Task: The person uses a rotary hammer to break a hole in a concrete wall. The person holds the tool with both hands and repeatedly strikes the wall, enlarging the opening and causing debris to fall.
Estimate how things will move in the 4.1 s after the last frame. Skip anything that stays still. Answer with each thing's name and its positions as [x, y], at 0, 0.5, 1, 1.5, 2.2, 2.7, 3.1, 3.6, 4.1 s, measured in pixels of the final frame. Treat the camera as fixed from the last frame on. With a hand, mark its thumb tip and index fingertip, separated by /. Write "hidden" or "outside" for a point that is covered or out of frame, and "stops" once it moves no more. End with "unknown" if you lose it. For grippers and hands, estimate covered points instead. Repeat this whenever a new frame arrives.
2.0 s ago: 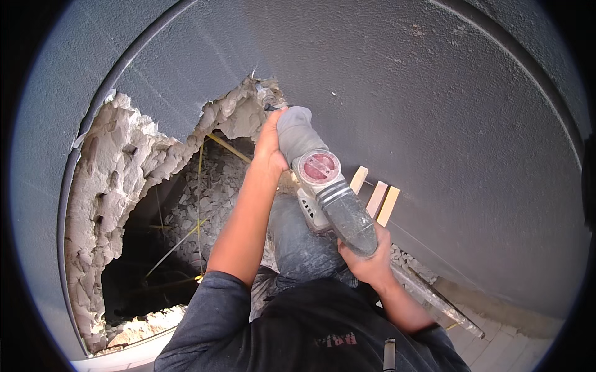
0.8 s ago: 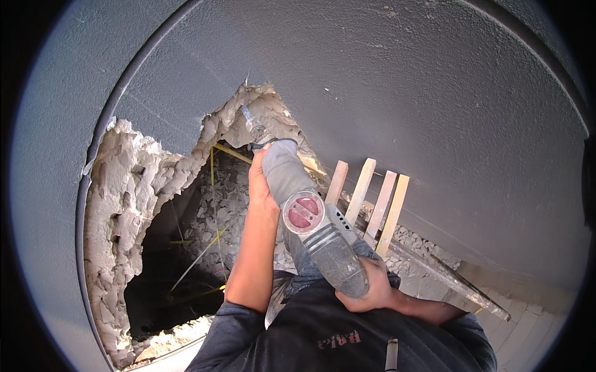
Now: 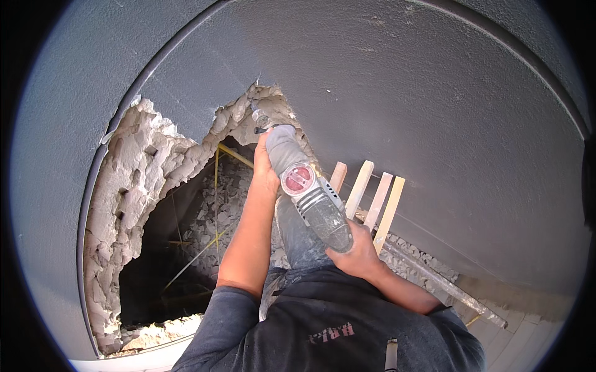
grey rotary hammer: [303, 186] [309, 158] [296, 257] [205, 213] [287, 221] [300, 142] [300, 111] [299, 168] [272, 220]
left hand: [270, 130]/[284, 132] [281, 113]/[293, 122] [250, 193]/[267, 192] [189, 158]/[203, 156] [261, 158]/[277, 163] [279, 99]/[289, 106] [280, 80]/[289, 86] [273, 120]/[287, 125] [240, 151]/[256, 154]
right hand: [328, 248]/[330, 226] [332, 213]/[328, 198] [332, 323]/[336, 303] [215, 278]/[222, 252] [300, 288]/[303, 275] [313, 195]/[314, 183] [310, 145]/[311, 137] [318, 224]/[315, 212] [295, 288]/[298, 271]

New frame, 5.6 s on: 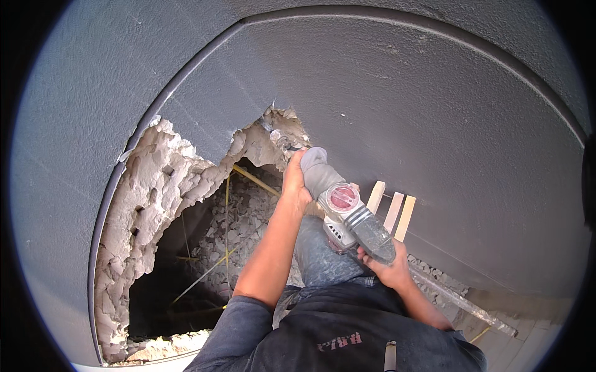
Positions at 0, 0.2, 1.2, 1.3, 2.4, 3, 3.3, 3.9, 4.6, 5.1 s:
grey rotary hammer: [340, 203] [332, 200] [361, 250] [349, 230] [322, 179] [345, 180] [355, 183] [368, 171] [292, 220] [296, 264]
left hand: [304, 150]/[317, 155] [297, 151]/[308, 155] [313, 201]/[320, 200] [303, 182]/[310, 183] [282, 141]/[291, 144] [300, 139]/[309, 141] [311, 142]/[321, 144] [327, 134]/[333, 136] [262, 179]/[271, 179] [258, 220]/[273, 218]
right hand: [364, 260]/[364, 246] [360, 255]/[358, 242] [395, 295]/[394, 283] [386, 274]/[387, 260] [357, 220]/[358, 209] [382, 226]/[379, 218] [392, 220]/[390, 212] [402, 204]/[396, 196] [325, 260]/[324, 246] [326, 306]/[327, 296]

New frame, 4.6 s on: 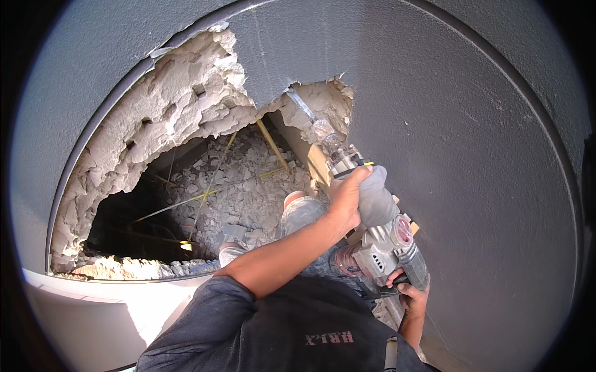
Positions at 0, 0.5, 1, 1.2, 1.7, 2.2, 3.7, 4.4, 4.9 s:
grey rotary hammer: [382, 232] [369, 286] [406, 218] [398, 184] [377, 220] [420, 289] [444, 207] [431, 265] [357, 331]
left hand: [366, 166]/[370, 169] [348, 220]/[361, 222] [381, 156]/[388, 158] [371, 125]/[381, 130] [351, 150]/[365, 155] [423, 213]/[424, 219] [431, 126]/[434, 140] [434, 184]/[436, 191] [358, 253]/[371, 253]
right hand: [401, 289]/[398, 271] [379, 334]/[380, 324] [419, 280]/[424, 264] [412, 259]/[420, 238] [392, 288]/[400, 270] [408, 344]/[409, 335] [444, 280]/[445, 271] [412, 328]/[422, 309] outside/[356, 367]

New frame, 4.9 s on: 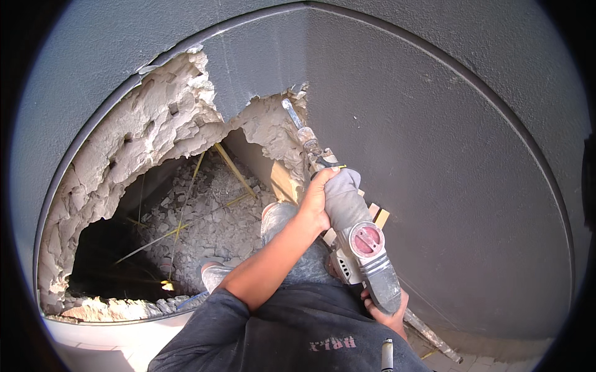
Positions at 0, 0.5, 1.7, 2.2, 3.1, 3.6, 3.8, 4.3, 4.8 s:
grey rotary hammer: [357, 240] [381, 191] [387, 202] [385, 234] outside outside [158, 345] [158, 311] [181, 273]
left hand: [337, 168]/[347, 175] [359, 119]/[366, 129] [367, 134]/[375, 143] [366, 176]/[373, 181] outside [155, 363]/[163, 364] [144, 322]/[150, 324] [145, 290]/[152, 288] [166, 255]/[174, 252]
right hand: [368, 303]/[370, 290] [397, 260]/[397, 252] [396, 260]/[398, 248] [397, 287]/[398, 274] outside outside [171, 371]/[168, 363] [170, 338]/[169, 328] [194, 299]/[193, 285]

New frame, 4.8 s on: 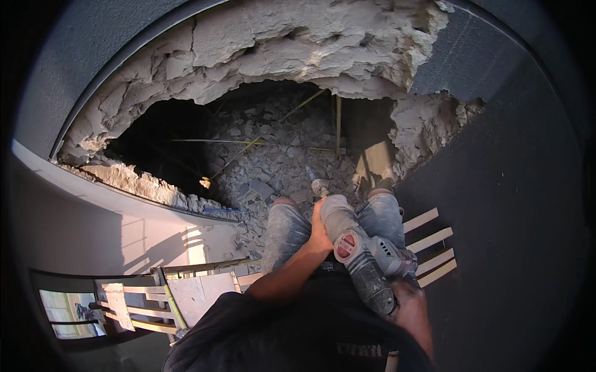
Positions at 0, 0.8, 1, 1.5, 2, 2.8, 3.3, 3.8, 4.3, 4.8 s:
grey rotary hammer: [356, 249] [418, 284] [378, 292] [338, 322] [355, 293] [335, 271] [319, 255] [286, 261] [259, 279] [260, 281]
left hand: [325, 198]/[342, 203] [355, 223]/[379, 223] [311, 239]/[329, 236] [273, 252]/[293, 250] [290, 235]/[314, 233] [281, 222]/[297, 222] [273, 211]/[289, 210] [241, 220]/[257, 219] [217, 239]/[229, 237] [213, 239]/[228, 238]
right hand: [376, 308]/[386, 288] [462, 336]/[460, 318] [440, 344]/[432, 320] outside/[411, 353] [413, 345]/[416, 319] [411, 300]/[414, 280] [442, 275]/[454, 259] [328, 364]/[350, 367] unknown

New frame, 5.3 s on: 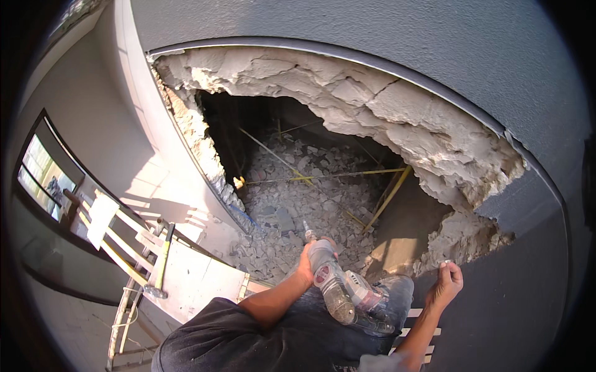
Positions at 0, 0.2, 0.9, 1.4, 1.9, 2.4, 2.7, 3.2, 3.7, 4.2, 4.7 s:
grey rotary hammer: [335, 281] [302, 299] [295, 306] [302, 309] [314, 315] [327, 301] [334, 290] [328, 284] [323, 280] [319, 278] [310, 275]
cigarette: [445, 264] [382, 292] [367, 304] [382, 305] [392, 308] [402, 291] [406, 281] [395, 277] [389, 273] [382, 273] [379, 266]
left hand: [316, 241]/[328, 244] [280, 260]/[291, 263] [270, 269]/[283, 275] [277, 272]/[292, 277] [286, 273]/[302, 280] [305, 261]/[321, 265] [309, 249]/[325, 253] [305, 245]/[319, 249] [301, 242]/[314, 246] [297, 241]/[310, 244] [288, 239]/[301, 243]
right hand: [443, 266]/[448, 265] [382, 294]/[383, 291] [367, 305]/[370, 304] [380, 307]/[384, 305] [394, 310]/[399, 308] [401, 293]/[405, 291] [406, 281]/[409, 279] [396, 278]/[398, 277] [388, 274]/[391, 273] [382, 274]/[386, 272] [379, 268]/[382, 267]

